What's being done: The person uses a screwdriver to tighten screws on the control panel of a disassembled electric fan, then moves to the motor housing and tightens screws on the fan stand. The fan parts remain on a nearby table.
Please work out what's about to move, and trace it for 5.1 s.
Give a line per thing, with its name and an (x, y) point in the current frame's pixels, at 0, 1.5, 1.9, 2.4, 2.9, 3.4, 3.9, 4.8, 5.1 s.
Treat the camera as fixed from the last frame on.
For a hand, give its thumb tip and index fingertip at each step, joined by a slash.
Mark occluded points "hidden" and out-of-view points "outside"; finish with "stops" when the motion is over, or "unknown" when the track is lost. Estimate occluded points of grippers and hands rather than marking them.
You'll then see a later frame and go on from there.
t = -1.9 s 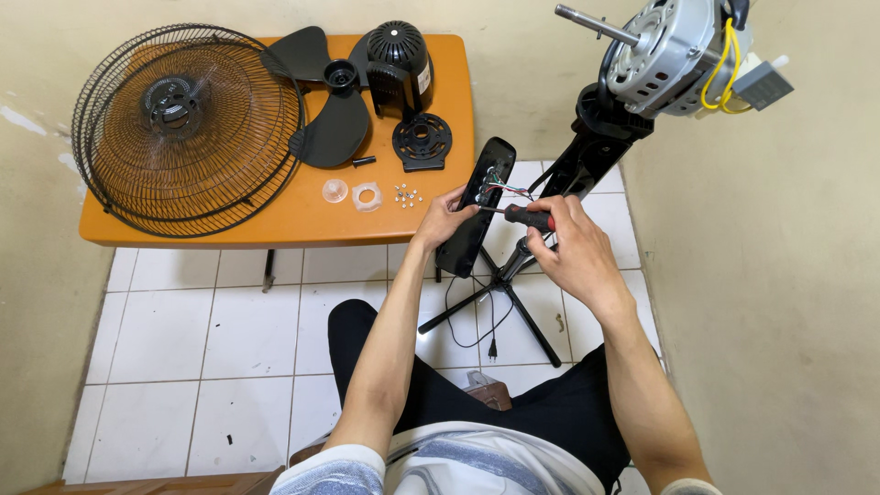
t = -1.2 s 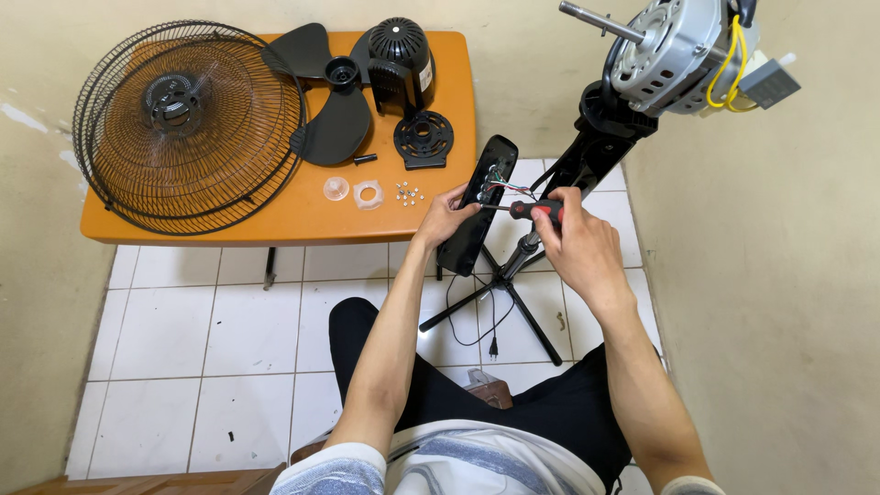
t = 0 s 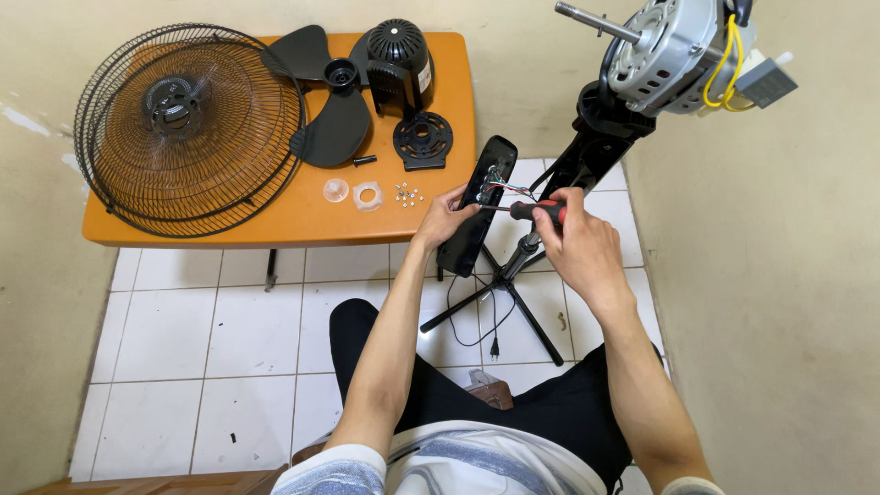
red and black screwdriver: (524, 210) (524, 211) (522, 211) (521, 213) (524, 212) (549, 242) (556, 259) stops
black control panel cover: (476, 205) (476, 205) (476, 205) (476, 204) (476, 204) (480, 222) (483, 229) (484, 221) (485, 219)
wired push-button switch block: (488, 184) (489, 184) (489, 184) (488, 185) (488, 183) (486, 203) stops
left hand: (477, 208)/(477, 184) (478, 208)/(474, 184) (478, 208)/(475, 183) (477, 207)/(474, 184) (477, 206)/(475, 183) (480, 229)/(467, 205) (484, 243)/(469, 212) (488, 238)/(472, 206) (485, 238)/(471, 205)
right hand: (539, 214)/(559, 197) (538, 216)/(557, 198) (537, 216)/(554, 199) (532, 225)/(548, 197) (535, 215)/(559, 202) (570, 251)/(586, 234) (582, 276)/(594, 257) (587, 276)/(592, 250) (592, 264)/(586, 254)

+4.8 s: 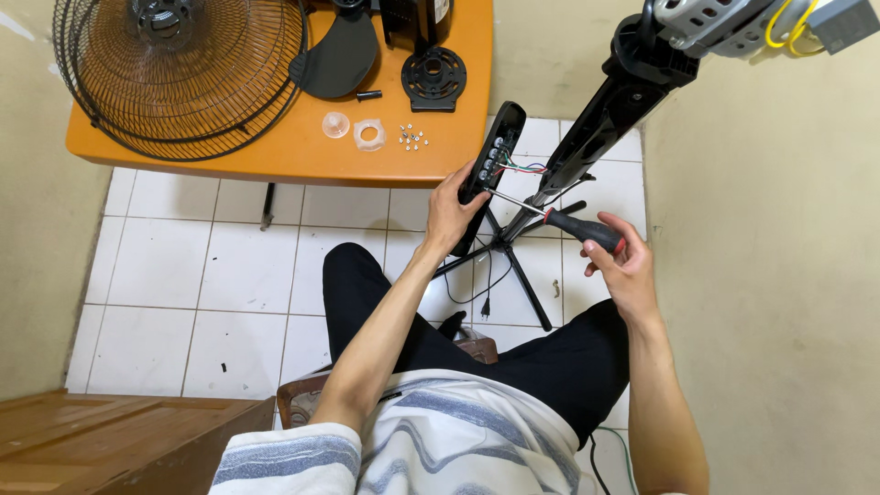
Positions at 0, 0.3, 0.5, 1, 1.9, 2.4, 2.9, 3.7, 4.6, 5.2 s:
red and black screwdriver: (561, 220) (558, 219) (556, 218) (555, 218) (558, 221) (561, 217) (561, 218) (555, 220) (547, 211) (544, 208)
right hand: (588, 243)/(597, 216) (595, 232)/(590, 220) (584, 242)/(593, 215) (579, 242)/(588, 219) (605, 225)/(585, 225) (603, 229)/(592, 223) (589, 243)/(596, 218) (590, 231)/(614, 211) (564, 229)/(593, 199) (560, 213)/(592, 198)

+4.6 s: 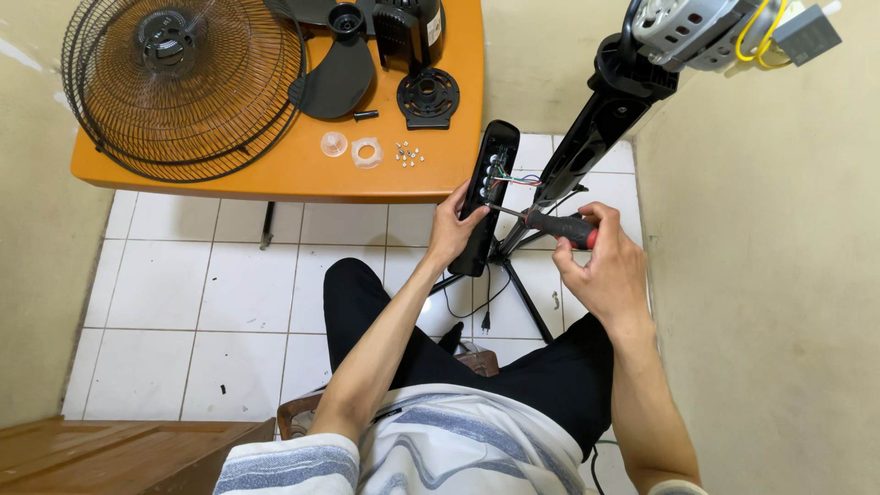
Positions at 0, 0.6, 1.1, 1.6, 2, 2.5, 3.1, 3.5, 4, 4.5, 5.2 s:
red and black screwdriver: (545, 221) (542, 219) (543, 214) (547, 213) (559, 218) (565, 218) (537, 212) (520, 206) (491, 198) (484, 190) (483, 190)
black control panel cover: (485, 197) (485, 196) (484, 198) (486, 202) (501, 199) (504, 185) stops
wired push-button switch block: (491, 180) (492, 179) (490, 178) (493, 182) (501, 178) (510, 165) stops
small screw: hidden hidden hidden hidden hidden hidden (473, 201) (460, 198) (425, 184) (416, 175) (403, 162)
left hand: (488, 209)/(476, 177) (488, 209)/(476, 177) (484, 208)/(473, 177) (485, 209)/(473, 181) (494, 228)/(478, 188) (489, 220)/(477, 187) (472, 207)/(473, 188) (459, 201)/(459, 189) (422, 186)/(421, 183) (401, 172)/(399, 170) (403, 168)/(400, 165)
right hand: (562, 238)/(589, 209) (557, 224)/(588, 208) (555, 221)/(581, 204) (566, 217)/(590, 204) (579, 221)/(603, 209) (588, 221)/(610, 209) (561, 215)/(578, 202) (543, 207)/(559, 194) (519, 204)/(531, 191) (505, 205)/(519, 189) (504, 205)/(517, 188)

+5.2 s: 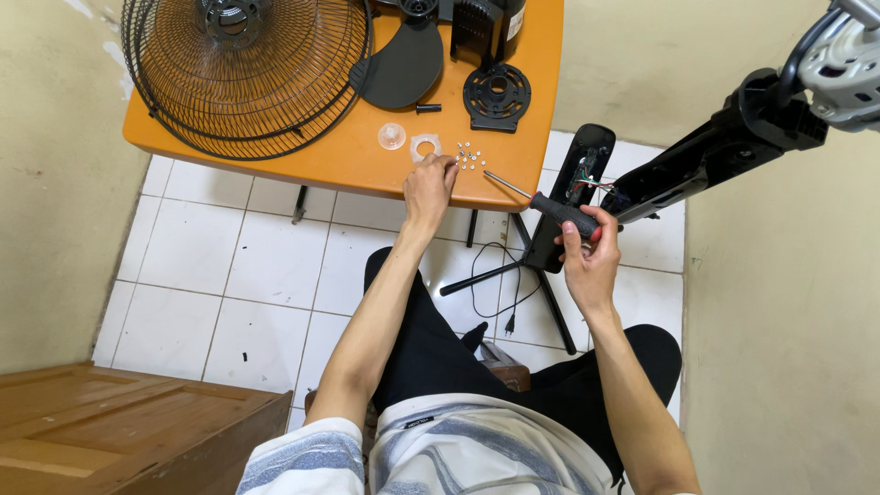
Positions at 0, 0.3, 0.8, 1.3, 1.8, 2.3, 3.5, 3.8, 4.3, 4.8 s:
red and black screwdriver: (545, 205) (546, 206) (580, 220) (604, 263) (594, 228) (575, 225) (580, 236) (572, 232) (574, 231) (579, 230)
black control panel cover: (571, 198) (571, 198) (571, 198) (558, 201) (545, 216) (551, 229) (543, 238) (524, 235) (525, 233) (521, 229)
wired push-button switch block: (580, 180) (580, 180) (580, 180) (566, 175) (556, 196) (562, 206) (564, 216) (558, 214) (563, 213) (571, 193)
left hand: (456, 167)/(452, 163) (456, 166)/(451, 161) (498, 215)/(489, 207) (542, 233)/(533, 214) (521, 248)/(518, 227) (541, 246)/(533, 219) (540, 242)/(532, 225) (525, 236)/(512, 223) (526, 234)/(513, 218) (523, 228)/(511, 214)
right hand: (567, 225)/(582, 208) (568, 226)/(583, 210) (604, 255)/(609, 246) (606, 296)/(588, 259) (561, 231)/(567, 237) (550, 226)/(555, 229) (557, 234)/(555, 237) (549, 235)/(557, 237) (557, 235)/(567, 236) (562, 233)/(574, 230)

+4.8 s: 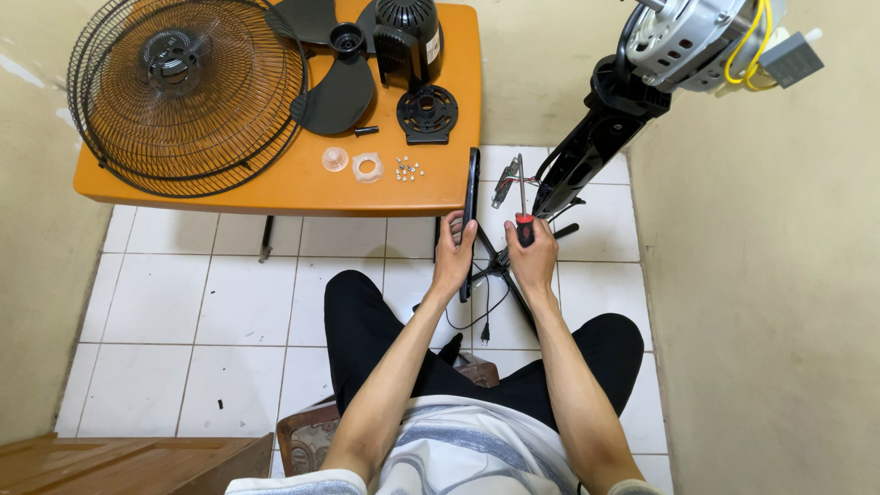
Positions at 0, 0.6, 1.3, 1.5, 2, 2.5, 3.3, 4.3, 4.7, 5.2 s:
red and black screwdriver: (524, 219) (514, 215) (511, 216) (512, 216) (514, 214) (517, 213) (514, 211) stops
left hand: (473, 223)/(463, 213) (478, 225)/(462, 207) (486, 228)/(462, 199) (480, 224)/(454, 197) (466, 218)/(453, 195) (463, 217)/(456, 195) (462, 212)/(457, 190) (454, 205)/(465, 216) (467, 214)/(471, 215) (470, 211)/(464, 232)
right hand: (508, 223)/(519, 220) (501, 221)/(506, 217) (488, 229)/(492, 222) (491, 226)/(493, 221) (487, 225)/(494, 217) stops

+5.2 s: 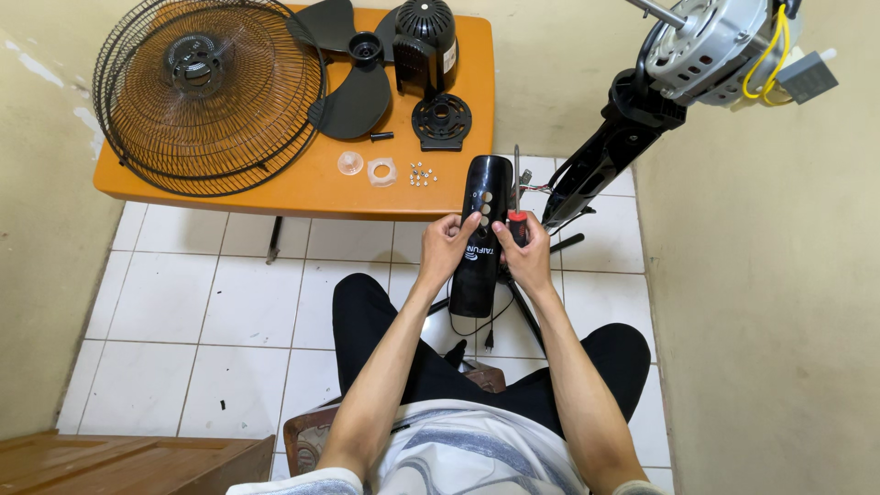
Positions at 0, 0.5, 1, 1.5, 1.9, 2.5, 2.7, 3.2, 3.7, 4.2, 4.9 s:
red and black screwdriver: (517, 216) (516, 218) (519, 216) (523, 207) (520, 205) (553, 162) (561, 165) (524, 152) (525, 175) (530, 161) (524, 148)
black control panel cover: (481, 235) (479, 239) (483, 231) (485, 222) (483, 204) (504, 152) (511, 150) (478, 137) (485, 139) (484, 131) (475, 114)
left hand: (477, 216)/(470, 237) (463, 206)/(466, 232) (485, 228)/(479, 221) (485, 231)/(477, 202) (467, 194)/(471, 180) (502, 185)/(492, 121) (499, 186)/(498, 131) (442, 129)/(465, 140) (449, 135)/(474, 133) (479, 188)/(462, 122) (473, 183)/(457, 141)
right hand: (494, 223)/(502, 224) (495, 225)/(501, 225) (496, 224)/(504, 225) (498, 215)/(505, 213) (491, 216)/(500, 209) (521, 170)/(529, 157) (529, 170)/(536, 160) (487, 158)/(502, 143) (494, 175)/(504, 169) (500, 162)/(505, 161) (491, 153)/(510, 129)

